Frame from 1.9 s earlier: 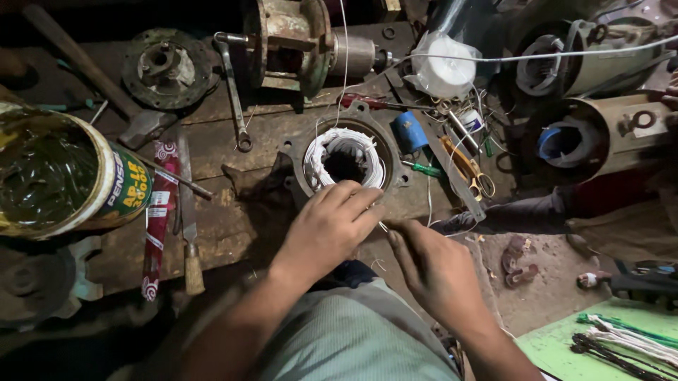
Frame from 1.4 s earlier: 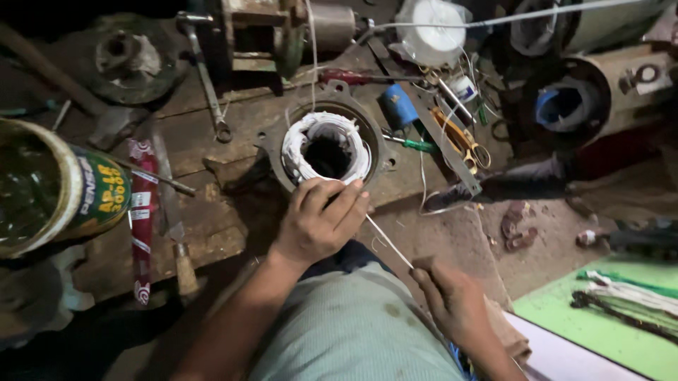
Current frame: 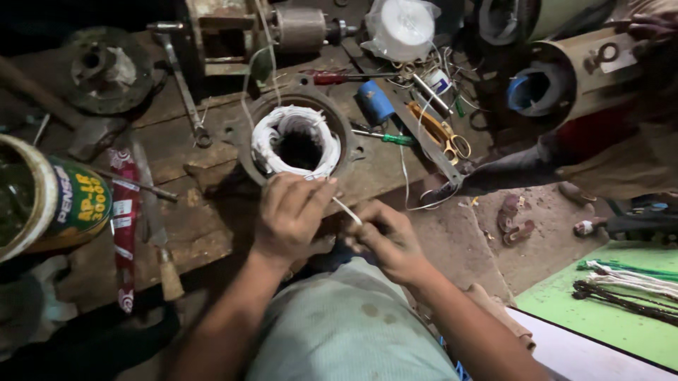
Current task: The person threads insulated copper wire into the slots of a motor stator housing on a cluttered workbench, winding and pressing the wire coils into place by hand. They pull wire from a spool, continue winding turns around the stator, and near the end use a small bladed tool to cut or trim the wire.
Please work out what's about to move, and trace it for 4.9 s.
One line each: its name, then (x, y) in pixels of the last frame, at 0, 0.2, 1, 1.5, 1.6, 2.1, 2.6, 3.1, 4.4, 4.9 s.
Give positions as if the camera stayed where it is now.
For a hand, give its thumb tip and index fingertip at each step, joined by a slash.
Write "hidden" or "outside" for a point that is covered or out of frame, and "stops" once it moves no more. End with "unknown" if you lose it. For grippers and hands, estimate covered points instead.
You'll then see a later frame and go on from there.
white insulated copper lead wire: (347, 211) (343, 217) (387, 207) (387, 207) (387, 207) (387, 207) (387, 207) (387, 207) (387, 207) (355, 231)
small dark knife blade: hidden hidden hidden hidden hidden hidden hidden (485, 76) (512, 94) (483, 141)
left hand: (331, 214)/(330, 180) (326, 199)/(334, 179) (284, 248)/(273, 238) (277, 287)/(264, 274) (275, 276)/(261, 271) (291, 255)/(275, 245) (283, 264)/(272, 257) (281, 269)/(270, 266) (316, 215)/(311, 201) (328, 230)/(339, 212)
right hand: (360, 226)/(354, 230) (349, 239)/(347, 239) (417, 115)/(419, 105) (423, 141)/(414, 107) (419, 133)/(413, 108) (418, 152)/(420, 122) (426, 138)/(425, 119) (473, 82)/(477, 71) (518, 113)/(509, 97) (477, 168)/(472, 155)

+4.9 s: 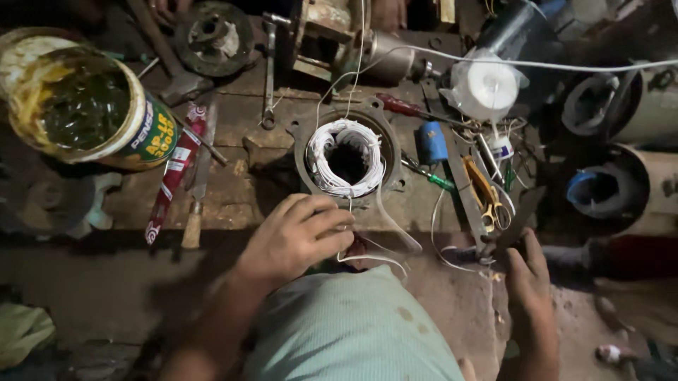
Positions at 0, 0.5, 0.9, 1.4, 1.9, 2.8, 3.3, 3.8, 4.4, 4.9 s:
white insulated copper lead wire: (358, 257) (407, 239) (411, 210) (427, 215) (436, 226) (429, 228) (437, 226) (442, 226) (440, 254) (444, 284)
small dark knife blade: (519, 222) (529, 274) (441, 309) (424, 218) (408, 219) (403, 231) (401, 238) (410, 214) (405, 224) (415, 258)
left hand: (334, 246)/(350, 234) (369, 254)/(388, 233) (396, 218)/(393, 202) (384, 216)/(385, 203) (381, 219)/(389, 205) (388, 219)/(386, 207) (389, 217)/(392, 205) (382, 220)/(391, 208) (389, 230)/(393, 207) (388, 256)/(392, 238)
right hand: (503, 246)/(503, 231) (515, 294)/(518, 261) (445, 331)/(447, 293) (422, 252)/(431, 203) (406, 238)/(402, 205) (405, 361)/(396, 326) (396, 260)/(396, 230) (408, 235)/(402, 202) (403, 242)/(409, 219) (407, 273)/(414, 252)

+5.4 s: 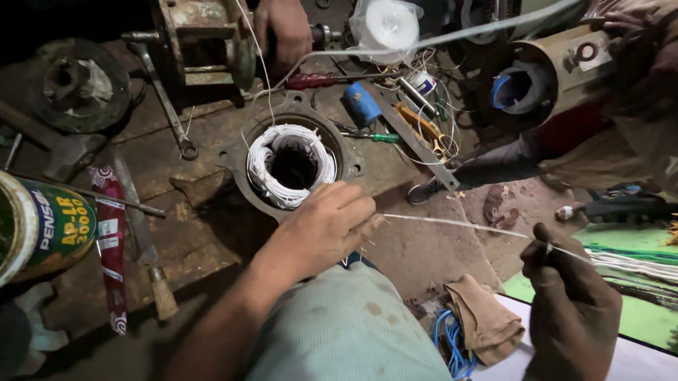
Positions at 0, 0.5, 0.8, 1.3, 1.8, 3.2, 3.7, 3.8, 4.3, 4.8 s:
white insulated copper lead wire: (466, 224) (450, 201) (451, 195) (466, 192) (464, 169) (461, 180) (464, 140) (459, 142) (468, 165) (459, 149)
small dark knife blade: (545, 252) (394, 191) (391, 185) (388, 193) (425, 170) (445, 177) (408, 202) (412, 190) (458, 176) (421, 188)
left hand: (378, 223)/(368, 215) (376, 210)/(360, 208) (377, 209)/(369, 197) (383, 212)/(373, 191) (389, 194)/(371, 186) (393, 192)/(375, 186) (383, 183)/(364, 180) (382, 184)/(365, 178) (393, 194)/(372, 196) (388, 190)/(373, 191)
right hand: (543, 267)/(537, 244) (381, 222)/(384, 170) (379, 213)/(374, 169) (391, 208)/(371, 177) (417, 184)/(405, 141) (453, 189)/(441, 158) (425, 213)/(401, 180) (418, 210)/(386, 173) (480, 187)/(455, 166) (446, 207)/(404, 180)

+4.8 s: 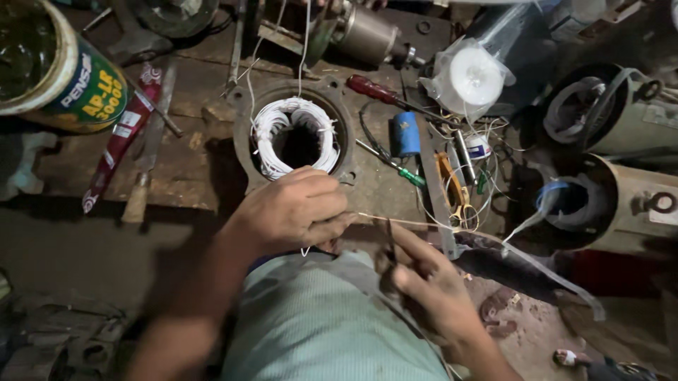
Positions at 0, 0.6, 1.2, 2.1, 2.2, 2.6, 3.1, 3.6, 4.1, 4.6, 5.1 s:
white insulated copper lead wire: (445, 226) (448, 246) (448, 235) (444, 275) (454, 239) (439, 246) (404, 255) (440, 260) (432, 272) (424, 245) (434, 205)
small dark knife blade: (390, 243) (378, 238) (400, 262) (421, 252) (426, 220) (364, 236) (411, 264) (404, 216) (364, 248) (467, 263) (372, 217)
right hand: (398, 276)/(383, 227) (392, 257)/(378, 225) (410, 271)/(398, 234) (409, 267)/(415, 215) (423, 248)/(424, 201) (379, 243)/(366, 205) (423, 265)/(407, 263) (399, 228)/(388, 191) (369, 250)/(355, 225) (470, 247)/(477, 202) (380, 239)/(360, 217)

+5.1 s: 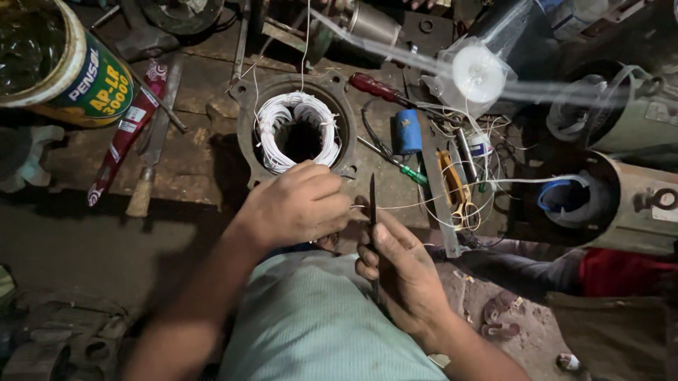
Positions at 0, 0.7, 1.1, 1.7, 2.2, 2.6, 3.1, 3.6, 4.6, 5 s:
white insulated copper lead wire: (434, 198) (436, 223) (432, 219) (432, 215) (442, 232) (436, 243) (452, 214) (452, 225) (437, 214) (439, 227)
small dark knife blade: (373, 210) (481, 236) (369, 226) (391, 213) (371, 201) (464, 238) (379, 231) (490, 244) (406, 212) (383, 197)
right hand: (380, 231)/(361, 211) (488, 255)/(477, 223) (379, 245)/(366, 212) (397, 231)/(387, 217) (363, 215)/(371, 180) (462, 250)/(473, 220) (389, 237)/(377, 198) (498, 251)/(497, 227) (404, 224)/(404, 197) (374, 215)/(378, 175)

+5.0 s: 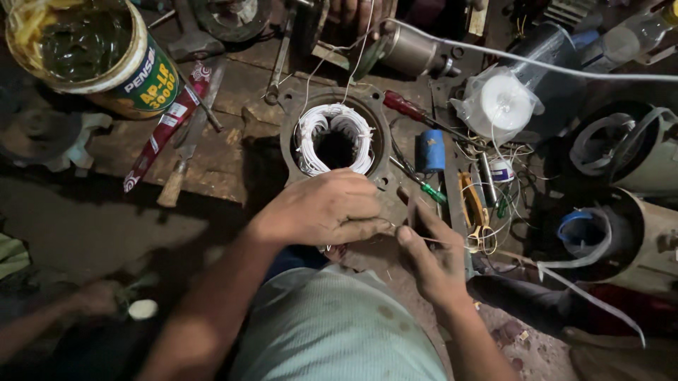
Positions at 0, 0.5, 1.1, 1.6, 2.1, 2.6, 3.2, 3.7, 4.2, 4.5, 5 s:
white insulated copper lead wire: (466, 248) (468, 218) (470, 239) (471, 229) (471, 235) (474, 225) (474, 248) (496, 260) (439, 233) (457, 250) (478, 238)
small dark knife blade: (411, 214) (464, 239) (414, 243) (421, 232) (442, 241) (412, 231) (472, 259) (447, 233) (385, 207) (384, 209) (506, 223)
left hand: (377, 235)/(370, 220) (382, 229)/(369, 219) (376, 234)/(370, 221) (376, 230)/(361, 217) (375, 234)/(371, 220) (376, 231)/(362, 221) (385, 231)/(388, 214) (421, 263)/(433, 243) (356, 219)/(374, 197) (363, 230)/(375, 207) (356, 214)/(361, 187)
right hand: (401, 230)/(407, 192) (465, 250)/(460, 253) (428, 258)/(412, 231) (430, 260)/(412, 222) (451, 256)/(430, 228) (427, 260)/(409, 227) (483, 289)/(473, 248) (444, 251)/(453, 217) (386, 228)/(388, 188) (389, 231)/(392, 194) (503, 245)/(511, 215)

